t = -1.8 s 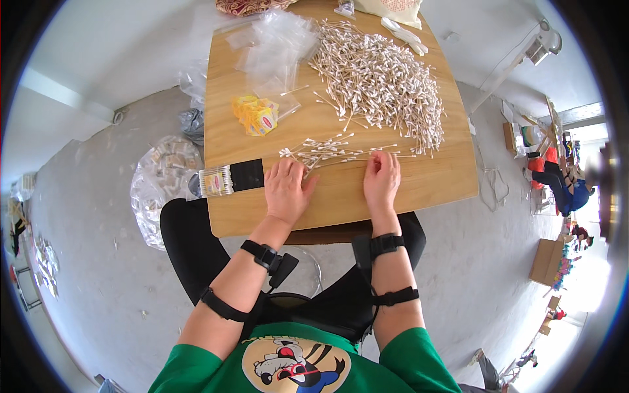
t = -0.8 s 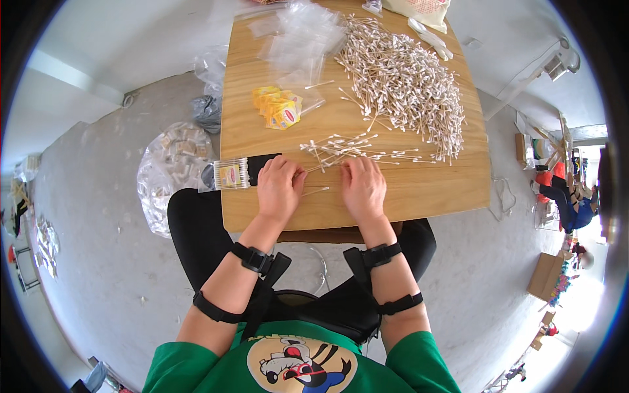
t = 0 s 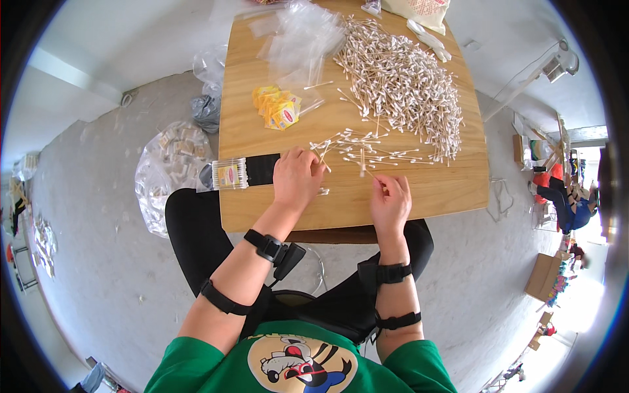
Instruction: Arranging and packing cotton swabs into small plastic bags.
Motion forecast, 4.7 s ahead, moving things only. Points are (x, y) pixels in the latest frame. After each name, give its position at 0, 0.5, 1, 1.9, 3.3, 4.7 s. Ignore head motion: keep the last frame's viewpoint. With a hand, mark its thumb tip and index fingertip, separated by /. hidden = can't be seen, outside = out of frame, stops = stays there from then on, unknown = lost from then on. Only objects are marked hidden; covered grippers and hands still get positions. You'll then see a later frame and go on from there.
bunch of cotton swabs: (329, 162) (317, 190) stops
left hand: (319, 165)/(314, 162) (308, 178)/(306, 174) (314, 175)/(311, 174) (311, 159)/(306, 158) (300, 172)/(294, 171) (310, 159)/(308, 153)
right hand: (375, 182)/(377, 180) (383, 185)/(385, 184) (380, 186)/(381, 181) (351, 156)/(351, 152) (367, 160)/(369, 159) (350, 169)/(352, 168)

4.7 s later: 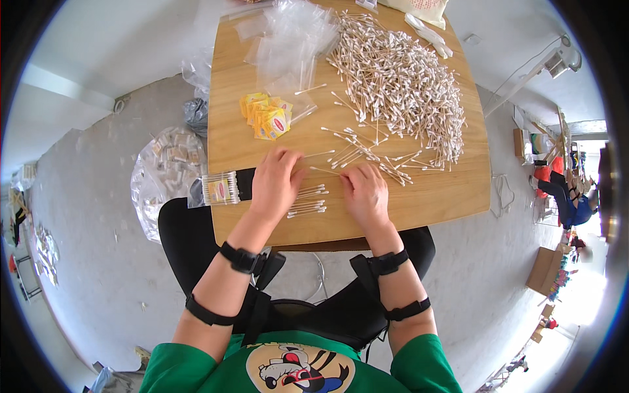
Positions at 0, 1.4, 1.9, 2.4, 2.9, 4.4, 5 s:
left hand: (303, 169)/(300, 163) (335, 160)/(329, 156) (300, 179)/(298, 175) (275, 167)/(296, 153) (276, 184)/(287, 159) (306, 195)/(298, 163) (305, 198)/(302, 169)
right hand: (345, 177)/(347, 176) (365, 158)/(364, 155) (349, 167)/(346, 162) (324, 159)/(310, 150) (339, 174)/(322, 160) (347, 188)/(334, 192) (335, 203)/(330, 208)

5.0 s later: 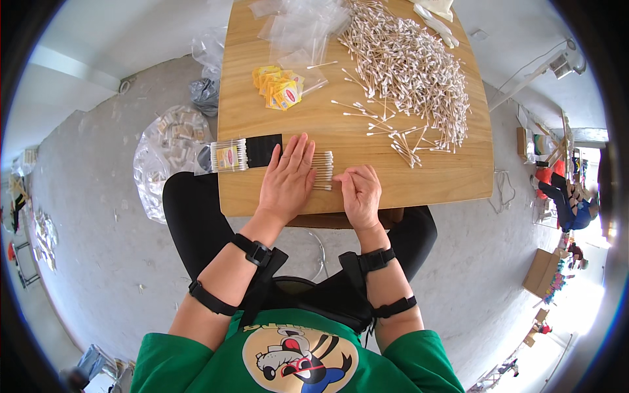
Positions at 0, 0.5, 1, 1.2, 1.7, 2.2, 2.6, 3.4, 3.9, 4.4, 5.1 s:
bunch of cotton swabs: (318, 170) (319, 170) (319, 170) (319, 171) (319, 171) (319, 171) (319, 170) (320, 173) (321, 160) (281, 155) (257, 155)
right hand: (343, 176)/(337, 181) (344, 170)/(338, 175) (345, 166)/(338, 170) (344, 165)/(337, 167) (344, 159)/(337, 163) (345, 157)/(337, 162) (344, 155)/(336, 159) (327, 185)/(328, 158) (324, 182)/(329, 150) (292, 168)/(296, 136) (262, 170)/(266, 138)

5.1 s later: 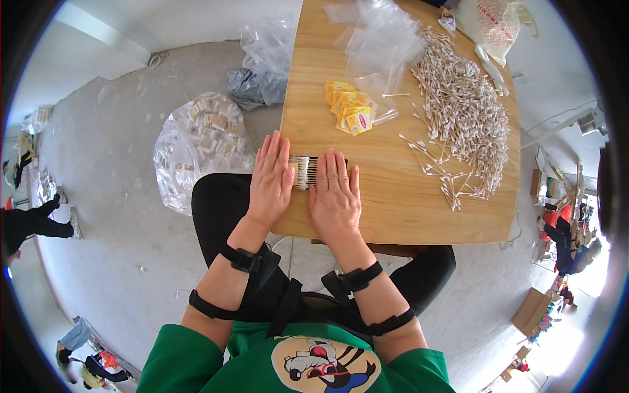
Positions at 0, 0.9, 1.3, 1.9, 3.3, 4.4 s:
bunch of cotton swabs: (311, 172) (294, 173) (297, 173) hidden hidden hidden
bunch of cotton swabs: (448, 188) (448, 188) (448, 188) (428, 181) (374, 187) (372, 185)
left hand: (291, 167)/(285, 138) (232, 152)/(263, 129) (260, 156)/(278, 131) (367, 197)/(372, 174) (353, 181)/(359, 159) (349, 185)/(352, 181)
right hand: (313, 188)/(323, 156) (323, 161)/(321, 136) (318, 164)/(326, 140) (427, 194)/(435, 190) (393, 177)/(395, 176) (388, 182)/(390, 180)

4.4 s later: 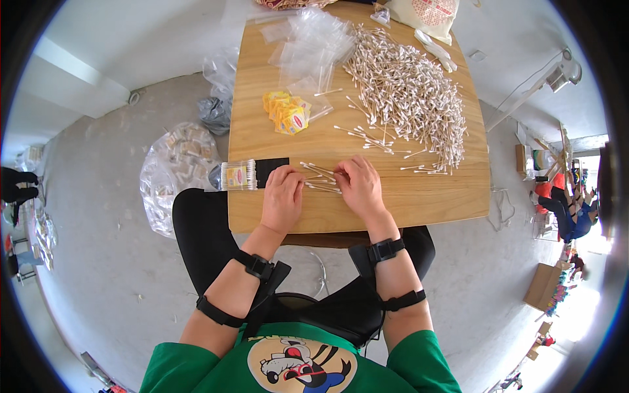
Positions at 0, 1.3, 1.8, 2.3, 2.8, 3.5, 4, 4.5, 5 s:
left hand: (300, 183)/(301, 179) (302, 184)/(303, 172) (299, 183)/(299, 175) (295, 185)/(298, 181) (298, 177)/(300, 172) (299, 167)/(304, 149) (322, 177)/(323, 159) (311, 191)/(311, 174) (314, 200)/(310, 183)

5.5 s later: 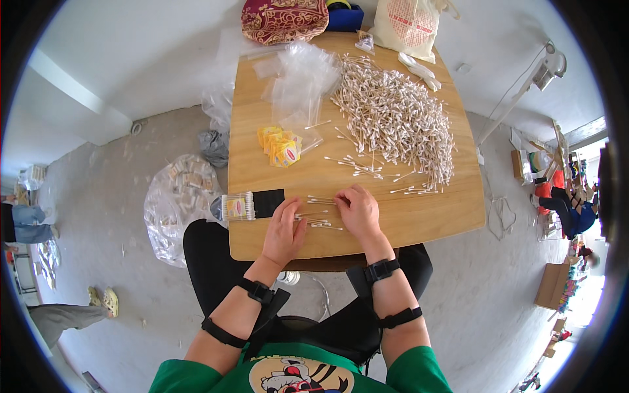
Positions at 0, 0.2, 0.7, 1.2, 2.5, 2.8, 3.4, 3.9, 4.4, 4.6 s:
left hand: (304, 220)/(299, 202) (299, 213)/(292, 193) (290, 200)/(291, 178) (305, 207)/(300, 184) (307, 225)/(302, 198) (307, 222)/(300, 195) (312, 218)/(307, 190) (314, 218)/(309, 195) (306, 215)/(298, 189) (310, 214)/(308, 188)
right hand: (337, 199)/(339, 197) (338, 201)/(338, 197) (339, 205)/(339, 196) (340, 199)/(331, 186) (370, 179)/(373, 176) (367, 182)/(368, 179) (331, 197)/(329, 193) (345, 190)/(345, 187) (412, 170)/(405, 168) (422, 174)/(415, 172)

